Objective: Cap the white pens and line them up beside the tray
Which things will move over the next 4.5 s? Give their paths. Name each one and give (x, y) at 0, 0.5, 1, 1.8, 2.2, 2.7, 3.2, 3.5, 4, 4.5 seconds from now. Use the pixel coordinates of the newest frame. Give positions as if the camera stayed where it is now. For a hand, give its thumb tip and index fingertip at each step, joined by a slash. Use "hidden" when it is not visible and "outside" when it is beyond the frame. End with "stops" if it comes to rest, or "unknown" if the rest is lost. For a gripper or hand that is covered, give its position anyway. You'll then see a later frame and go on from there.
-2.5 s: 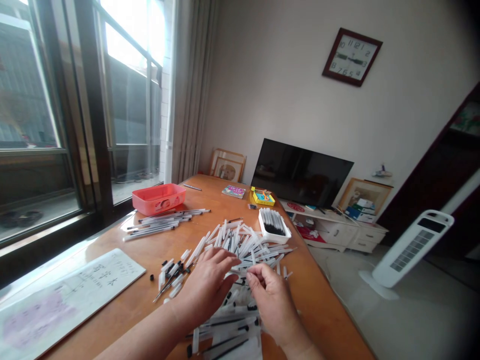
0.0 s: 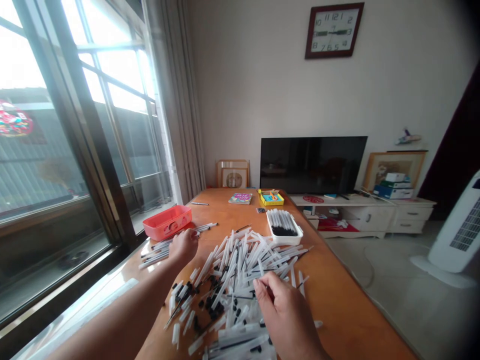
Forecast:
white pen cap: (261, 268) (263, 265) (263, 268) (262, 273) (257, 273) (253, 278) (250, 282) (250, 283) (250, 279) (251, 274)
white pen with black tip: hidden hidden hidden (206, 232) (199, 248) (204, 257) (202, 258) (200, 261) (185, 258) (194, 257)
translucent white pen: hidden hidden hidden (231, 263) (229, 270) (231, 279) (228, 284) (226, 286) (193, 259) (208, 257)

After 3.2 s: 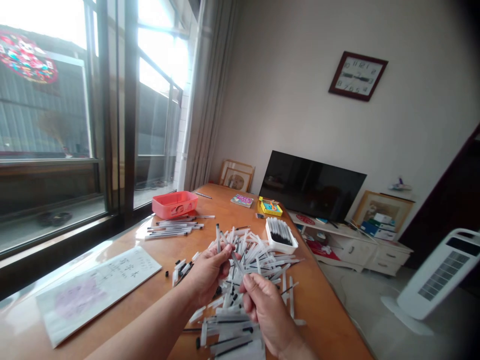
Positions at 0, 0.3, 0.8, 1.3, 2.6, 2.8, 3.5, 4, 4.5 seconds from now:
white pen with black tip: (218, 239) (216, 241) (201, 236) (210, 237) (210, 231) (213, 231) (222, 240) (218, 236) (218, 237)
translucent white pen: (239, 266) (236, 268) (208, 239) (222, 240) (237, 264) (237, 263) (242, 264) (242, 262) (247, 257)
left hand: (234, 248)/(234, 251) (234, 247)/(232, 255) (217, 236)/(212, 248) (226, 242)/(225, 246) (225, 242)/(220, 247) (226, 243)/(225, 243) (231, 245)/(217, 264) (229, 247)/(226, 255) (232, 247)/(230, 252)
right hand: (249, 274)/(242, 293) (242, 283)/(246, 300) (246, 284)/(251, 301) (256, 272)/(257, 285) (246, 279)/(246, 289) (247, 279)/(247, 290) (258, 270)/(255, 279) (260, 269)/(257, 279) (265, 266)/(262, 276)

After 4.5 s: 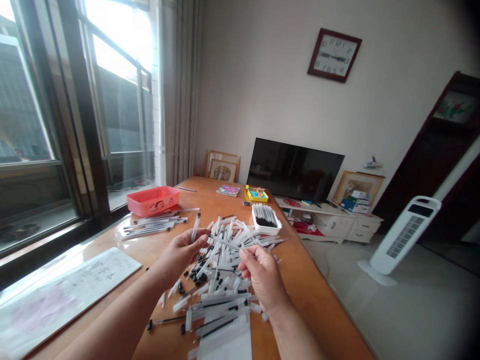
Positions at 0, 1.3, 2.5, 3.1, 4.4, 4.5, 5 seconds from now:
white pen with black tip: (195, 228) (193, 229) (207, 241) (208, 238) hidden hidden hidden
translucent white pen: (226, 244) (245, 260) (271, 234) (246, 256) (234, 259) stops
left hand: (209, 236)/(210, 241) (205, 232)/(201, 246) (212, 254)/(209, 255) (215, 243)/(215, 253) (227, 265)/(226, 277) stops
right hand: (244, 250)/(242, 259) (251, 250)/(250, 255) (289, 237)/(286, 235) (251, 261)/(242, 246) (246, 253)/(242, 261) (248, 250)/(243, 260) (248, 250)/(248, 269)

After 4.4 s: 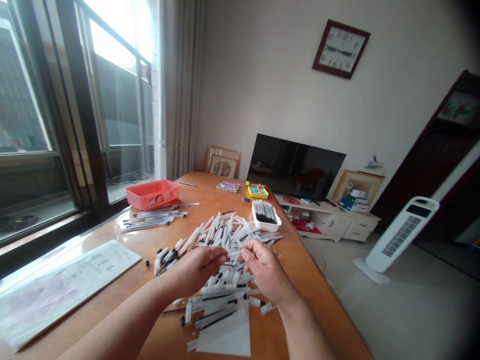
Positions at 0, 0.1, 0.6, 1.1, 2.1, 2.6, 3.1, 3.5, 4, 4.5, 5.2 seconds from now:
translucent white pen: (234, 254) (234, 254) (236, 255) (236, 256) (235, 255) (234, 253) (228, 260) (240, 229) (280, 223) (291, 225) (222, 248)
left hand: (227, 259)/(226, 271) (226, 259)/(225, 270) (227, 260)/(226, 269) (226, 260)/(225, 269) (226, 260)/(226, 268) (222, 258)/(221, 267) (223, 261)/(227, 258) (207, 235)/(204, 219) (217, 245)/(220, 241) (222, 252)/(225, 252) (206, 230)/(212, 227)
right hand: (246, 248)/(242, 256) (248, 245)/(243, 254) (248, 245)/(247, 264) (248, 245)/(245, 261) (243, 252)/(244, 256) (246, 248)/(247, 255) (234, 262)/(228, 258) (239, 251)/(238, 252) (266, 236)/(264, 235) (275, 235)/(273, 234) (234, 256)/(225, 265)

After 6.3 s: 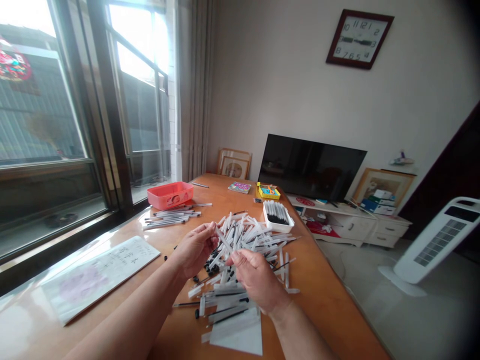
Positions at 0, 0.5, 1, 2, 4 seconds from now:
translucent white pen: (226, 243) (178, 219) hidden hidden hidden
left hand: (217, 226)/(218, 227) (201, 216)/(200, 225) (228, 243)/(228, 237) (223, 255)/(228, 244) (183, 215)/(180, 212)
right hand: (235, 252)/(230, 268) (238, 256)/(235, 269) (257, 252)/(258, 248) (252, 258)/(251, 245) (270, 245)/(268, 251)

